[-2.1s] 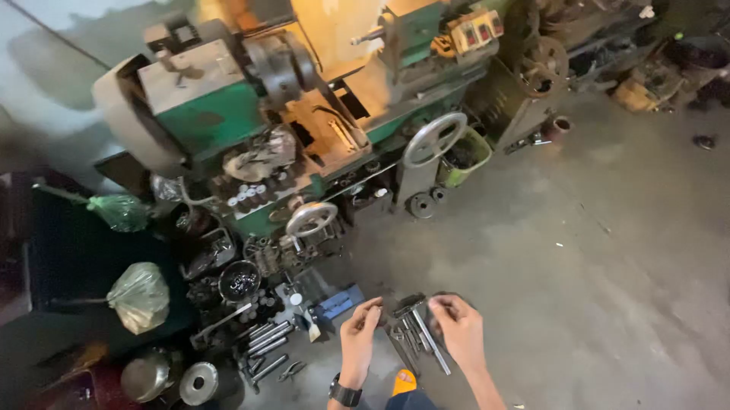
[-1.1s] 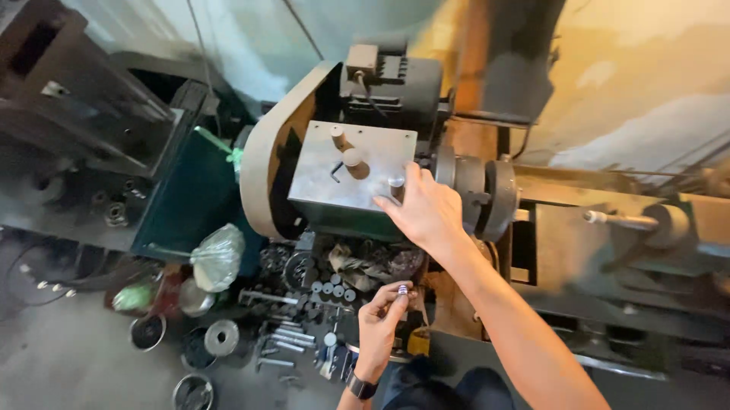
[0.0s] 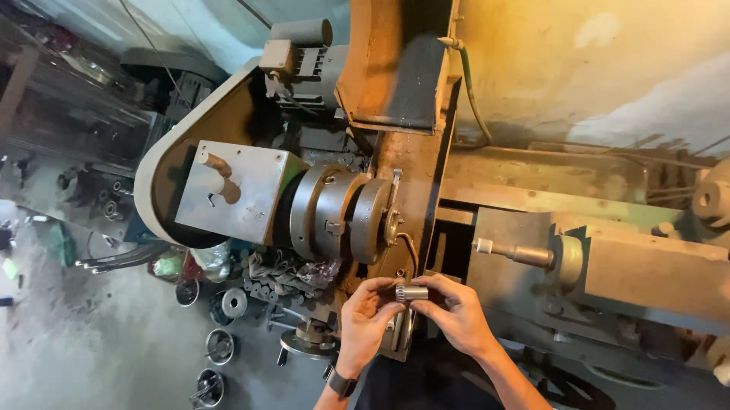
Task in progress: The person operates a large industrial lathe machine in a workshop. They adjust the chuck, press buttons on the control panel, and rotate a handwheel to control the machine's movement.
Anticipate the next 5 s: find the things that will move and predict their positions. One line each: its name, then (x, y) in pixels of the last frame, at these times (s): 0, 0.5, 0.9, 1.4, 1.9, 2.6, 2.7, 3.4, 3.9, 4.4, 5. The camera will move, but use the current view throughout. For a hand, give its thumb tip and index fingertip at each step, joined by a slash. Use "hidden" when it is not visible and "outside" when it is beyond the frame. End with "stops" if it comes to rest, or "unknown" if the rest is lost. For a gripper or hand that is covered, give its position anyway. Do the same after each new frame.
small cylindrical metal workpiece: (412, 293) (410, 246) (399, 226) (398, 220) (400, 219) (405, 214) (407, 215) hidden hidden hidden hidden
curved gray and green chuck guard: (397, 63) (397, 63) (397, 63) (397, 63) (397, 63) (397, 63) (397, 63) (397, 63) (397, 63) outside (292, 232)
round metal lathe chuck: (342, 214) (354, 215) (354, 211) (351, 209) (356, 208) (352, 213) (348, 215) (336, 228) (336, 228) (336, 228) hidden
short shiny metal lever: hidden hidden hidden hidden hidden hidden hidden (235, 227) (221, 240) stops
left hand: (399, 304)/(394, 282) (308, 204)/(305, 183) (310, 190)/(315, 178) (309, 189)/(312, 178) (311, 188)/(315, 178) (309, 187)/(310, 178) (309, 190)/(311, 180) (335, 189)/(329, 172) (355, 56)/(317, 4) outside (324, 355)/(212, 360)
right hand: (415, 306)/(412, 285) (409, 258)/(409, 240) (396, 237)/(401, 222) (394, 231)/(401, 215) (399, 229)/(404, 216) (404, 221)/(404, 211) (406, 221)/(407, 211) (232, 241)/(242, 224) (425, 283)/(424, 278) unknown

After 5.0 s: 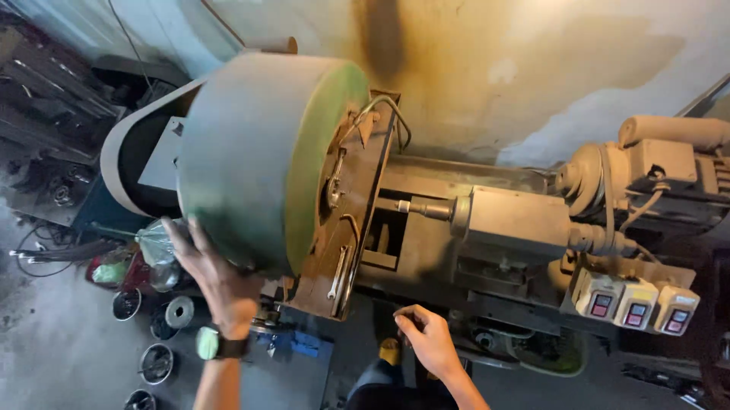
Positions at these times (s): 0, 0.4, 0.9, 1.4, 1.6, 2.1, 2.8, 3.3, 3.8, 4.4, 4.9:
curved gray and green chuck guard: (265, 159) (289, 174) (290, 166) stops
large handwheel with black handle: (477, 341) (477, 341) (473, 354) (483, 326) (477, 345) (474, 350) (472, 335) (472, 335) (472, 335) (472, 335) (465, 337)
sliding spindle carriage with motor and switches: (517, 222) (517, 222) (517, 222) (517, 222) (517, 222) (517, 222) (517, 222) (517, 222) (517, 222) (517, 222) (445, 194)
left hand: (273, 256)/(191, 213) (311, 280)/(256, 260) (451, 349)/(451, 321) (459, 330)/(458, 316) (441, 323)/(440, 307) (432, 325)/(427, 314) (479, 308)/(474, 286) (520, 261)/(520, 238) (522, 260)/(525, 238) (485, 264)/(495, 235) (470, 253)/(474, 217)
right hand: (399, 319)/(397, 319) (486, 381)/(489, 379) (451, 371)/(460, 353) (459, 393)/(452, 394) (394, 376)/(398, 370) (413, 360)/(415, 357) (566, 330)/(584, 329) (551, 269)/(597, 265) (586, 272)/(597, 265) (540, 358)/(535, 367) (499, 365)/(505, 371)

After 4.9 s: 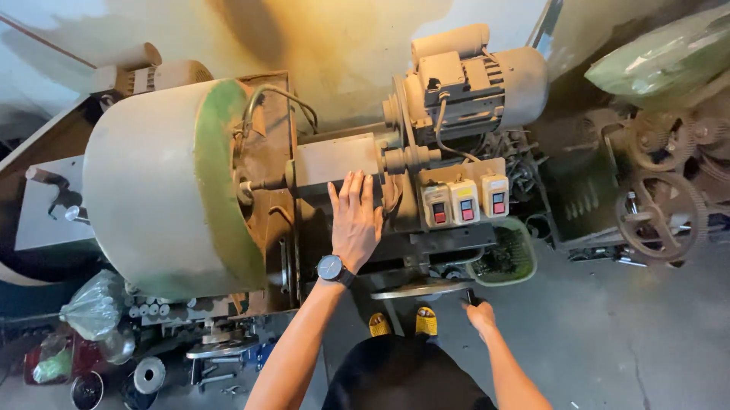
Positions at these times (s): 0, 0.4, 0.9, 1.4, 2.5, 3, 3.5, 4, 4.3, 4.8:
small metal handwheel: (222, 347) (222, 347) (222, 347) (222, 347) (222, 347) (222, 347) (222, 347) (222, 347) (243, 338) (246, 338)
sliding spindle carriage with motor and switches: (335, 165) (333, 165) (335, 166) (334, 167) (336, 167) (336, 167) (322, 177) (336, 166) stops
left hand: (379, 211)/(366, 177) (378, 212)/(365, 178) (375, 212)/(368, 179) (377, 212)/(368, 178) (382, 212)/(371, 176) (381, 213)/(369, 179) (370, 227)/(358, 197) (243, 346)/(225, 352) (230, 329)/(212, 345) (239, 331)/(220, 342)
right hand: (464, 302)/(472, 305) (430, 311)/(432, 317) (392, 320)/(396, 324) (464, 307)/(472, 314) (467, 305)/(474, 311) (400, 318)/(404, 324) (429, 323)/(434, 328) (455, 308)/(463, 299) (324, 347)/(325, 335) (296, 368)/(298, 355)

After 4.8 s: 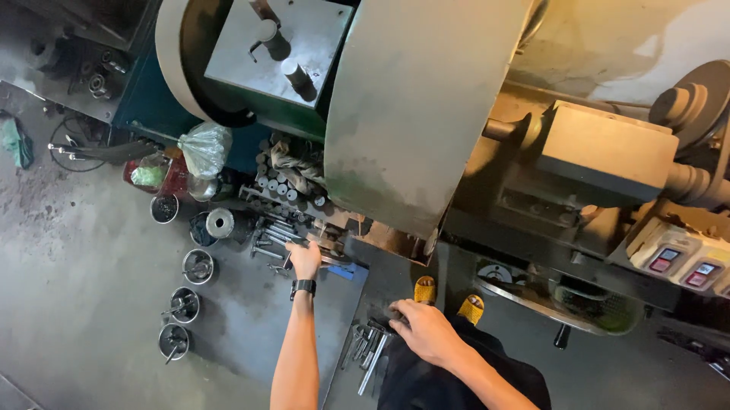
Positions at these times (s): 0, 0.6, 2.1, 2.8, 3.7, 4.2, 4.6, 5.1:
small metal handwheel: (319, 253) (334, 270) stops
left hand: (311, 241)/(289, 241) (423, 300)/(417, 281) (594, 223)/(634, 178) (583, 222)/(624, 177) (578, 226)/(626, 179) (570, 224)/(614, 177) (579, 226)/(624, 177) (577, 226)/(623, 177)
right hand: (392, 324)/(394, 310) (561, 330)/(556, 327) (545, 338)/(545, 348) (465, 305)/(466, 318) (544, 338)/(545, 350) (455, 303)/(456, 319) (544, 337)/(545, 347) (486, 317)/(485, 325)

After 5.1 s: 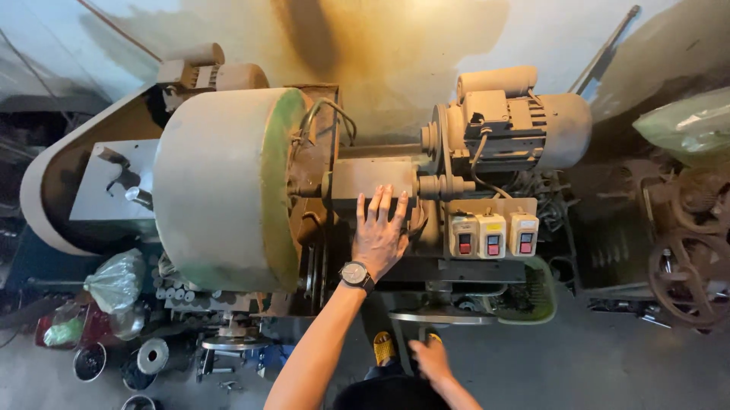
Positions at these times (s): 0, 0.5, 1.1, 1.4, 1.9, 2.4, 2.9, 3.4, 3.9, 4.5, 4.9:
right hand: (415, 341)/(418, 350) (439, 342)/(444, 354) (448, 342)/(454, 354) (386, 338)/(389, 352) (474, 340)/(479, 350) (412, 343)/(414, 353) (433, 344)/(436, 353) (469, 339)/(475, 347) (391, 340)/(393, 351) (477, 337)/(485, 346) (404, 336)/(409, 344)

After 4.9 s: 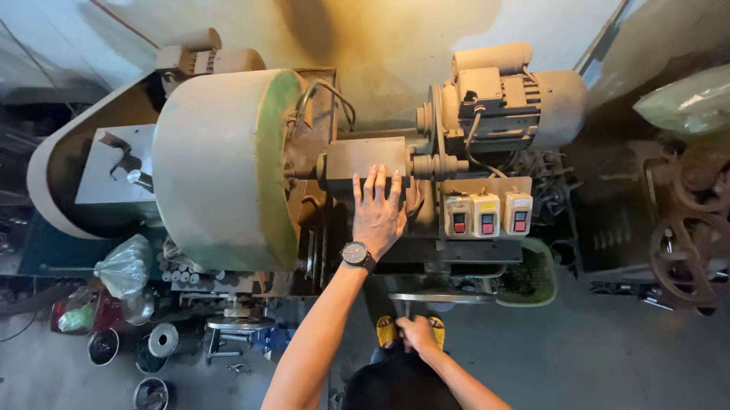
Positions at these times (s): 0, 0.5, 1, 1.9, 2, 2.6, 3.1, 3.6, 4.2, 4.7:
large handwheel with black handle: (441, 297) (443, 294) (432, 296) (432, 296) (432, 296) (432, 296) (430, 312) (442, 306) (444, 305) (437, 305)
sliding spindle carriage with motor and switches: (366, 162) (375, 157) (385, 165) (396, 164) (396, 164) (378, 162) (379, 167) stops
left hand: (401, 212)/(396, 171) (407, 210)/(402, 169) (419, 213)/(410, 175) (424, 218)/(418, 180) (424, 219)/(418, 181) (412, 212)/(406, 176) (413, 219)/(408, 179) (414, 211)/(407, 177) (411, 213)/(404, 179) (411, 220)/(409, 180)
right hand: (401, 319)/(406, 326) (462, 322)/(464, 330) (429, 252)/(431, 250) (334, 168)/(312, 152) (333, 168)/(311, 148) (480, 288)/(479, 278) (464, 327)/(465, 326) (479, 329)/(482, 341) (410, 325)/(414, 334) (477, 324)/(484, 336)

